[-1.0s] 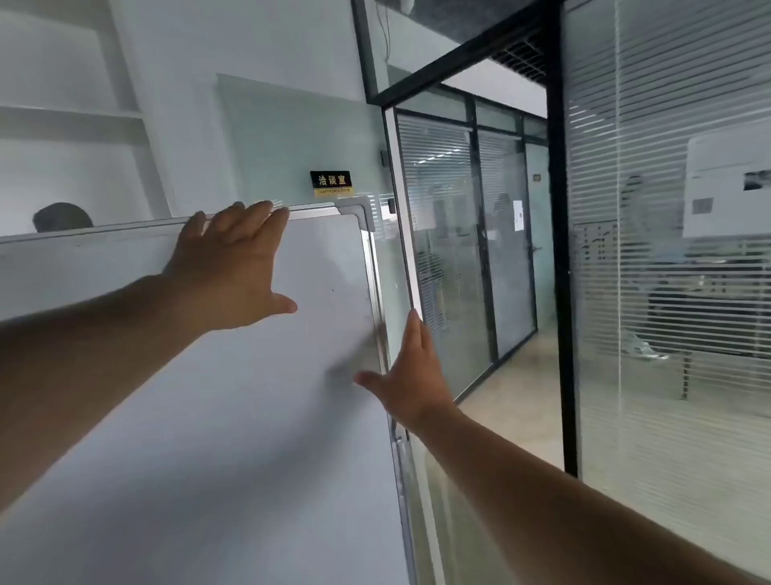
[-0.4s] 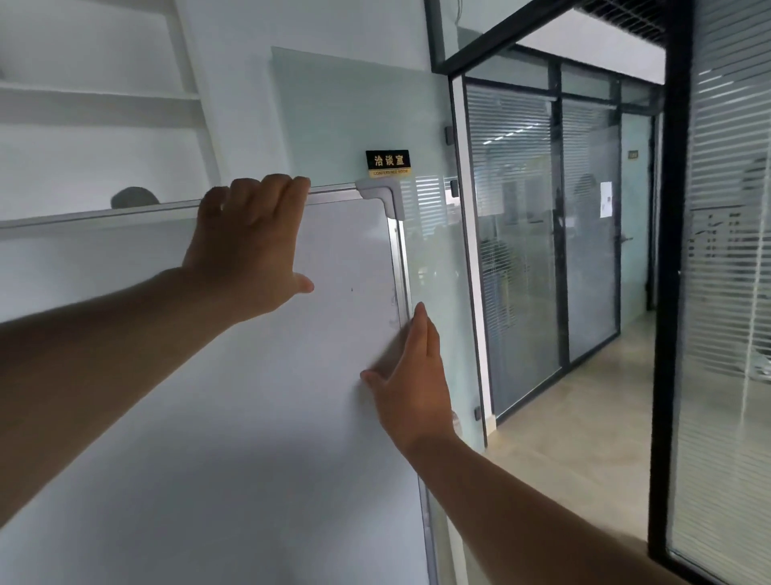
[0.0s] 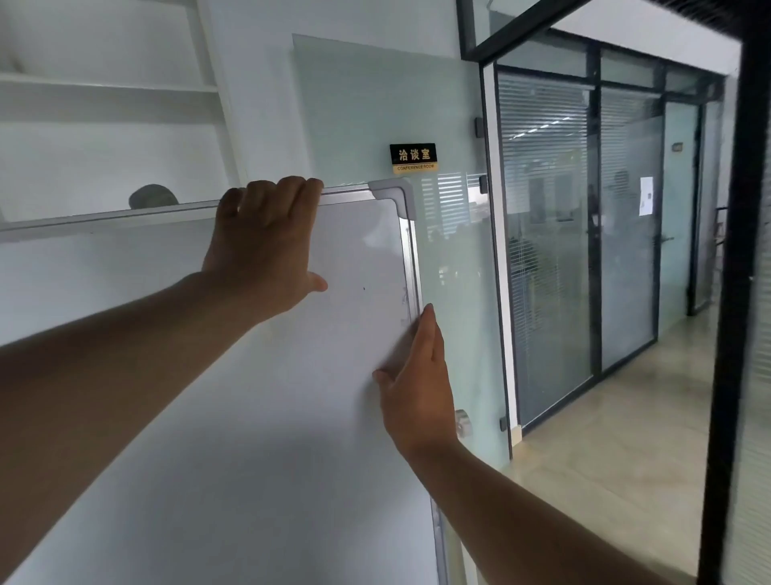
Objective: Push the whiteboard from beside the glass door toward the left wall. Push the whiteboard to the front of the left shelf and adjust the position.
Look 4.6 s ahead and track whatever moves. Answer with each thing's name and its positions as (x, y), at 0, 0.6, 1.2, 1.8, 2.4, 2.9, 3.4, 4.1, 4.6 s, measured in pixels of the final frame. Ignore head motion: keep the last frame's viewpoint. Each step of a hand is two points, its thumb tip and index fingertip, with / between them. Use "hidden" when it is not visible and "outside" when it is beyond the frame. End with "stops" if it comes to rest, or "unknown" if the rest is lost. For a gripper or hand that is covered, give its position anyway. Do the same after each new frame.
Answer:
whiteboard with silver frame: (223, 404) (238, 369) (208, 369) (181, 384) (82, 455) (82, 455) (82, 455) outside outside
left hand: (324, 289)/(311, 190) (301, 276)/(288, 208) (277, 270)/(264, 220) (274, 266)/(262, 212) (132, 293)/(82, 241) outside unknown
right hand: (377, 367)/(426, 307) (329, 340)/(374, 292) (302, 322)/(336, 283) (288, 299)/(322, 266) (154, 313)/(176, 255) outside outside outside outside

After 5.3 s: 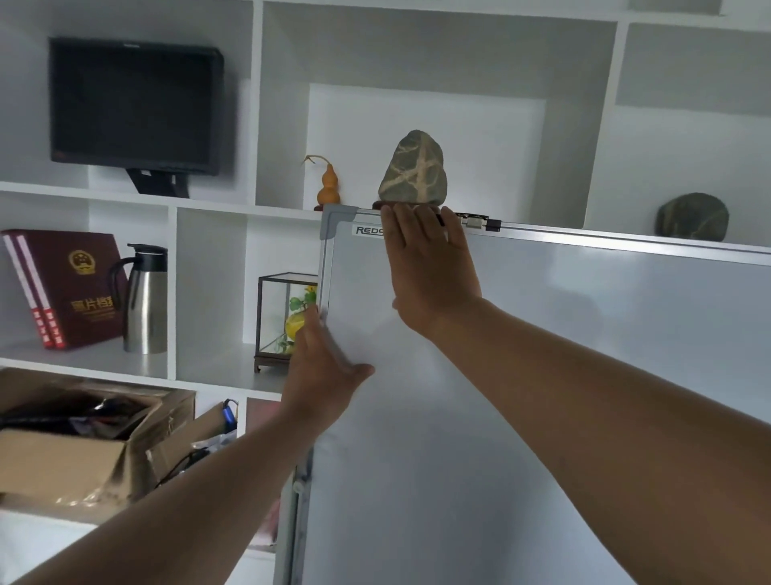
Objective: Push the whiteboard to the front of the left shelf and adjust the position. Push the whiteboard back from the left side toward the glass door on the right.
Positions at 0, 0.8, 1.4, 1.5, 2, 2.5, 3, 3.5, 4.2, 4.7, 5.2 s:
whiteboard with silver frame: (548, 428) (577, 470) (664, 505) (664, 505) (664, 505) (664, 505) outside outside (753, 441) (730, 441) (734, 459)
left hand: (381, 366)/(330, 311) (370, 370)/(322, 305) (761, 375)/(734, 241) outside unknown
right hand: (401, 283)/(393, 208) (407, 283)/(393, 199) outside outside unknown

